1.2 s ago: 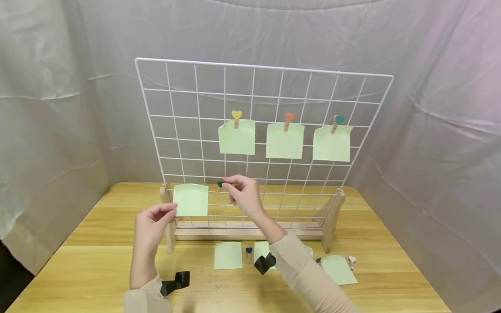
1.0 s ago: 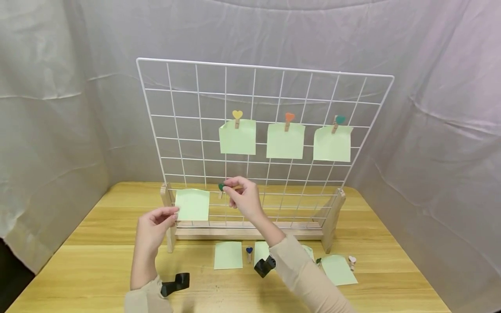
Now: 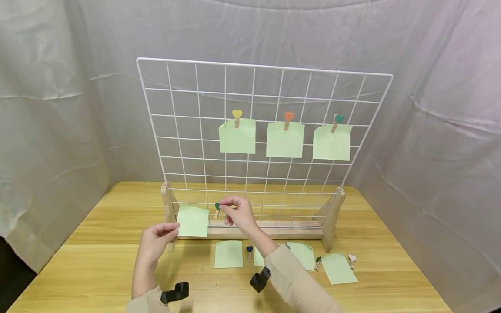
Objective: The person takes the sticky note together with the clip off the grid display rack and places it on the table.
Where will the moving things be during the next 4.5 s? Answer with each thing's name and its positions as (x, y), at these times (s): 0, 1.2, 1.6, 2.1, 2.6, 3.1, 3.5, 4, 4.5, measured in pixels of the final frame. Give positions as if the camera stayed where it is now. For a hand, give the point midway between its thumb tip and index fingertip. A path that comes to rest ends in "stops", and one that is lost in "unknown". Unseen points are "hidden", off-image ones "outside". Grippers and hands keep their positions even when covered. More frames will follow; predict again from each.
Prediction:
light green sticky note: (193, 221) (190, 238) (190, 241) (190, 248) (190, 250) stops
dark green heart clip: (217, 210) (212, 233) (211, 240) (210, 250) (209, 254) stops
left hand: (179, 228) (178, 244) (177, 248) (179, 254) (177, 258) (176, 258) (175, 255) (178, 244) (188, 232)
right hand: (221, 205) (216, 229) (214, 236) (211, 244) (211, 246) (211, 247) (211, 245) (215, 237) (218, 231)

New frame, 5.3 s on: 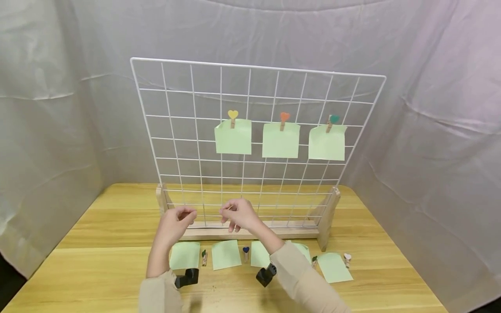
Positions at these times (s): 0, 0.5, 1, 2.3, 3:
left hand: (198, 211) (206, 198) (209, 188) (209, 158) (212, 141)
right hand: (221, 212) (224, 202) (228, 188) (228, 153) (232, 127)

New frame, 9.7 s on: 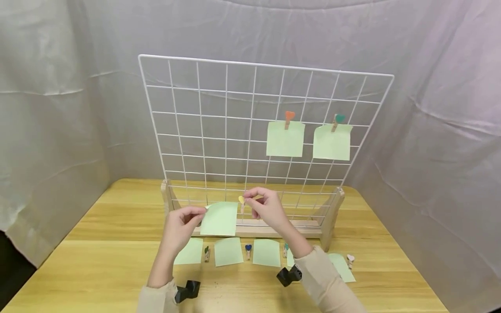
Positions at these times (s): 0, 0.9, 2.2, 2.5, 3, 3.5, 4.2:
light green sticky note: (220, 218) (194, 248) (179, 280) (178, 284) stops
yellow heart clip: (242, 203) (223, 235) (208, 269) (207, 277) stops
left hand: (206, 213) (181, 241) (169, 271) (166, 278) (164, 282) (169, 273) (178, 256)
right hand: (245, 199) (226, 230) (211, 262) (210, 268) (213, 269) (214, 262) (226, 244)

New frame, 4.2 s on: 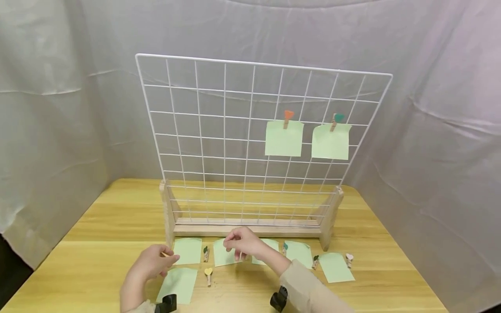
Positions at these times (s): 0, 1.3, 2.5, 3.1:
left hand: (177, 257) (226, 216) (255, 181) (260, 159)
right hand: (225, 244) (249, 205) (269, 163) (276, 143)

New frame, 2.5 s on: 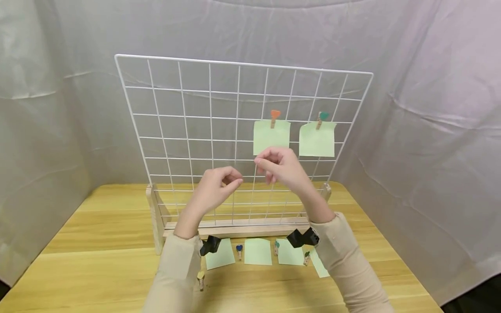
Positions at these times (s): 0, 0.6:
left hand: (244, 181) (249, 159)
right hand: (257, 163) (264, 143)

